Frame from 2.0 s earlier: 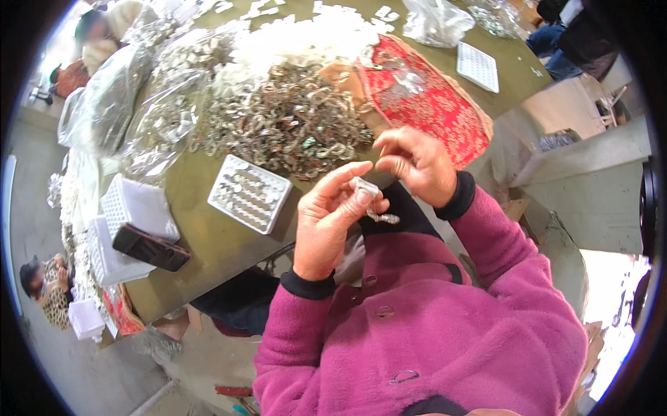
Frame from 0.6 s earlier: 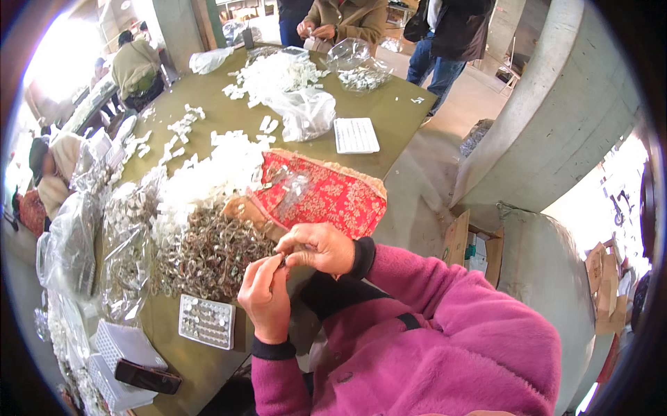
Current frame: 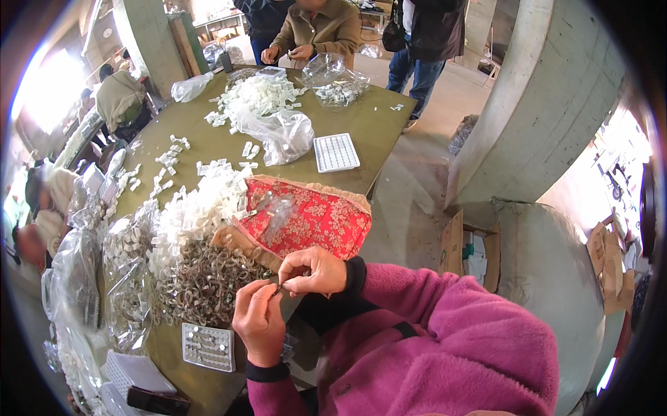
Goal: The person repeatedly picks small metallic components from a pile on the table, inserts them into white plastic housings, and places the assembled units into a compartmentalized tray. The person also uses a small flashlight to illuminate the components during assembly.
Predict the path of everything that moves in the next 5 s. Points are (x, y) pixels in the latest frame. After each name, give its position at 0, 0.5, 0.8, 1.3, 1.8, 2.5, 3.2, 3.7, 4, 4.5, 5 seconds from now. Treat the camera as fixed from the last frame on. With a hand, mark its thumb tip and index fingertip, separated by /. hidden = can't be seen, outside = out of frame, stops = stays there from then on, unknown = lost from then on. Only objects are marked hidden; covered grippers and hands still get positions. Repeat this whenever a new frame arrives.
white hinged plastic housing: hidden hidden hidden hidden hidden (272, 272) (256, 313) (269, 328) (271, 325) (273, 326) (269, 333)
coiled LED wire with circuit board: (281, 287) (280, 270) (281, 253) (285, 255) (285, 254) (293, 272) (291, 309) (288, 324) (290, 322) (294, 323) (280, 329)
left hand: (275, 295)/(271, 287) (279, 280)/(276, 269) (262, 253)/(261, 234) (220, 220)/(219, 213) (217, 220)/(213, 210) (270, 281)/(262, 275) (260, 309)/(266, 302) (284, 325)/(271, 311) (284, 326)/(272, 312) (284, 327)/(270, 314) (282, 333)/(266, 322)
right hand: (287, 286)/(283, 285) (285, 271)/(276, 267) (287, 256)/(284, 247) (293, 259)/(289, 251) (293, 257)/(289, 252) (288, 262)/(283, 257) (285, 301)/(282, 296) (285, 320)/(278, 315) (287, 318)/(280, 314) (290, 320)/(282, 317) (284, 326)/(278, 324)

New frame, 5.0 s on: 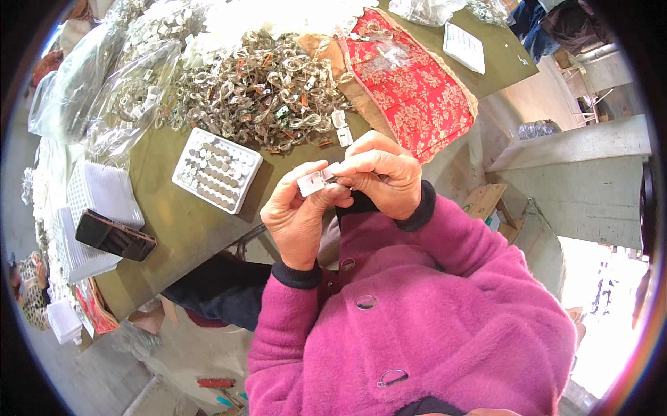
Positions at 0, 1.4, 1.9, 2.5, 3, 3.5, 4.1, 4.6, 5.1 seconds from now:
white hinged plastic housing: (318, 180) (315, 178) (324, 182) (321, 181) (321, 174) (337, 175) (299, 185) (243, 225) (247, 232)
coiled LED wire with circuit board: (336, 181) (329, 181) (342, 181) (354, 193) (353, 189) (383, 181) (343, 206) (277, 215) (273, 225)
left hand: (334, 187)/(320, 163) (329, 184)/(316, 161) (335, 189)/(325, 165) (332, 187)/(319, 167) (330, 180)/(323, 158) (345, 181)/(338, 163) (302, 192)/(305, 174) (250, 228)/(247, 212) (254, 234)/(248, 223)
right hand: (343, 179)/(340, 172) (339, 182)/(334, 170) (350, 180)/(345, 172) (346, 182)/(345, 172) (352, 182)/(351, 169) (356, 173)/(359, 168) (329, 181)/(325, 181) (241, 182)/(231, 168) (234, 182)/(232, 171)

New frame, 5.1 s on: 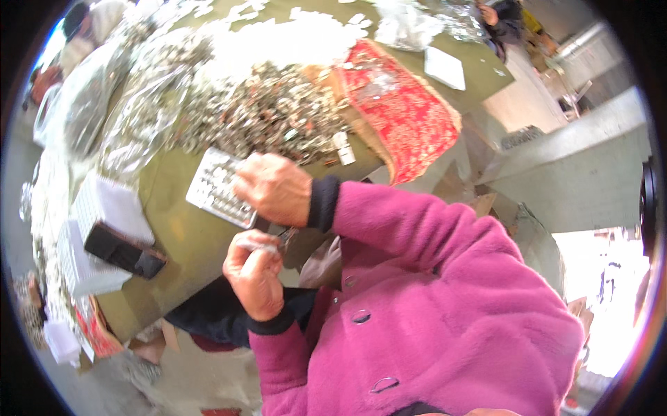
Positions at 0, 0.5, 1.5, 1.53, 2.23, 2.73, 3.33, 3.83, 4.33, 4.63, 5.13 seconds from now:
white hinged plastic housing: (261, 246) (303, 199) (271, 228) (268, 231) (288, 213) (330, 196) (352, 186) (372, 178) (380, 177) (387, 173) (390, 171)
coiled LED wire with circuit board: (286, 238) (335, 224) (298, 235) (295, 237) (310, 220) (337, 207) (364, 194) hidden hidden hidden hidden
left hand: (267, 248)/(261, 237) (319, 220)/(316, 202) (286, 236)/(286, 221) (280, 239)/(279, 224) (304, 227)/(289, 204) (341, 210)/(335, 192) (357, 198)/(347, 173) (363, 189)/(362, 167) (381, 188)/(378, 166) (391, 184)/(387, 163) (394, 184)/(390, 158)
right hand: (247, 200)/(244, 190) (324, 221)/(315, 201) (289, 212)/(282, 204) (280, 210)/(273, 202) (313, 212)/(312, 215) (345, 198)/(349, 208) (366, 186)/(361, 203) (376, 164)/(374, 185) (389, 181)/(391, 191) (396, 176)/(396, 185) (398, 172)/(400, 182)

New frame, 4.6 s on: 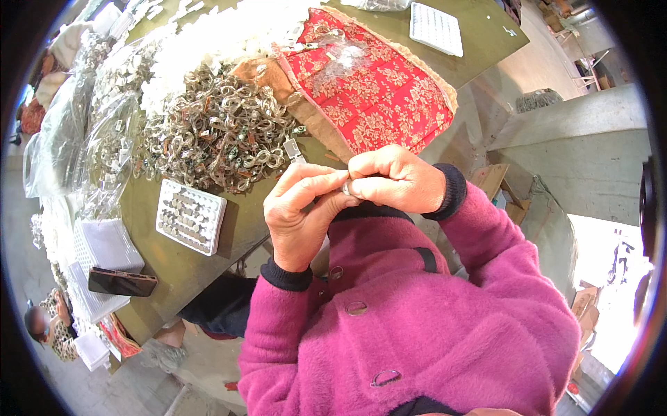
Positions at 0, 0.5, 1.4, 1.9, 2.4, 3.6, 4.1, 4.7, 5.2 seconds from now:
white hinged plastic housing: (346, 188) (352, 183) (330, 172) (342, 169) (326, 189) (314, 221) (281, 232) hidden hidden
coiled LED wire with circuit board: hidden hidden (357, 184) (363, 199) (326, 224) (303, 259) (297, 273) hidden hidden
left hand: (353, 199)/(344, 177) (359, 196)/(349, 169) (331, 183)/(325, 162) (335, 176)/(325, 162) (316, 193)/(312, 175) (300, 222)/(307, 203) (274, 237)/(270, 207) (211, 175)/(199, 165) (278, 178)/(277, 163)
right hand: (355, 193)/(359, 202) (360, 185)/(365, 195) (386, 70)/(382, 61) (393, 99)/(393, 94) (345, 180)/(345, 171) (319, 218)/(320, 213) (294, 204)/(295, 194) (292, 159)/(289, 150) (299, 163)/(283, 136)

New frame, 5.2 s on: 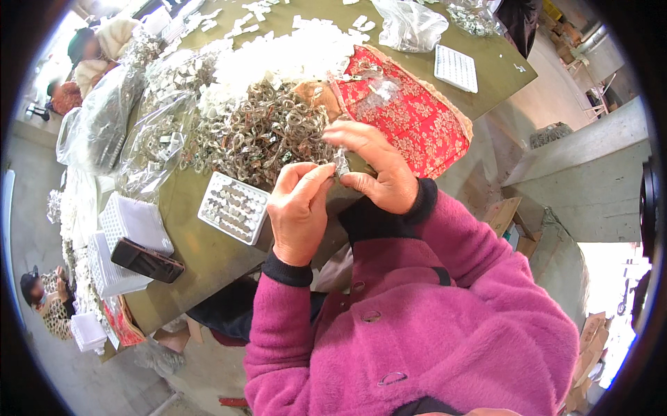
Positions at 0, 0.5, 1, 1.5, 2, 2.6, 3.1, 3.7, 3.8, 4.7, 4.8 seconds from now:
white hinged plastic housing: (342, 166) (342, 166) (342, 166) (336, 173) (331, 179) (336, 203) (333, 212) (332, 214) (332, 215) (286, 242) (291, 240)
coiled LED wire with circuit board: (337, 173) (331, 163) (349, 146) (353, 145) (358, 168) (357, 194) (341, 196) (341, 200) (346, 203) (335, 237) (341, 235)
left hand: (325, 181)/(327, 167) (330, 170)/(325, 158) (340, 148)/(340, 142) (351, 171)/(337, 162) (339, 179)/(332, 167) (346, 204)/(342, 177) (344, 217)/(334, 188) (342, 218)/(332, 196) (343, 220)/(332, 198) (304, 242)/(282, 222) (308, 239)/(288, 221)
right hand: (344, 171)/(335, 145) (339, 167)/(337, 158) (358, 146)/(354, 140) (365, 148)/(363, 140) (362, 165)/(365, 162) (358, 184)/(354, 178) (352, 192)/(345, 186) (351, 198)/(354, 195) (353, 200)/(355, 197) (312, 236)/(311, 231) (318, 235)/(316, 229)

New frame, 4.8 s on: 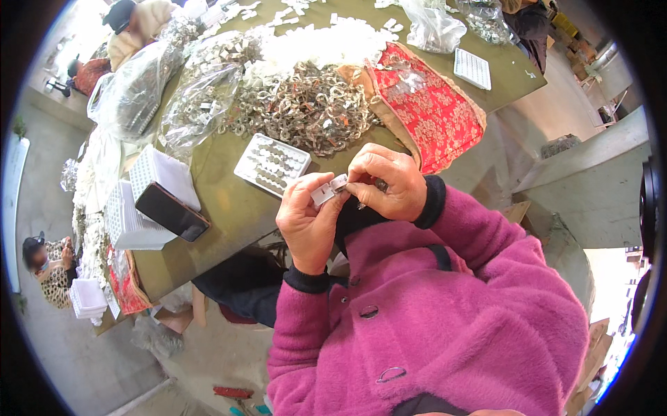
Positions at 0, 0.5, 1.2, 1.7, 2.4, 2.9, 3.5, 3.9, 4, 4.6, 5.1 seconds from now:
white hinged plastic housing: (329, 189) (366, 178) (377, 175) (365, 178) (297, 211) (300, 202) (308, 200) (360, 139) (371, 137) (378, 135) (380, 133)
coiled LED wire with circuit board: (375, 188) (385, 189) (397, 191) (396, 194) (334, 217) (324, 208) (337, 202) (380, 152) (394, 156) stops
left hand: (343, 194)/(328, 173) (370, 184)/(364, 166) (384, 179)/(373, 162) (374, 185)/(365, 168) (306, 214)/(305, 203) (309, 208)/(308, 195) (316, 203)/(314, 193) (369, 147)/(365, 135) (380, 146)/(373, 133) (386, 150)/(381, 136) (384, 147)/(382, 137)
right hand: (354, 187)/(355, 179) (390, 187)/(387, 176) (399, 176)/(399, 171) (385, 173)/(386, 177) (310, 176)/(300, 163) (294, 177)/(287, 169) (301, 151)/(297, 148) (392, 132)/(385, 129) (398, 135)/(392, 131) stops

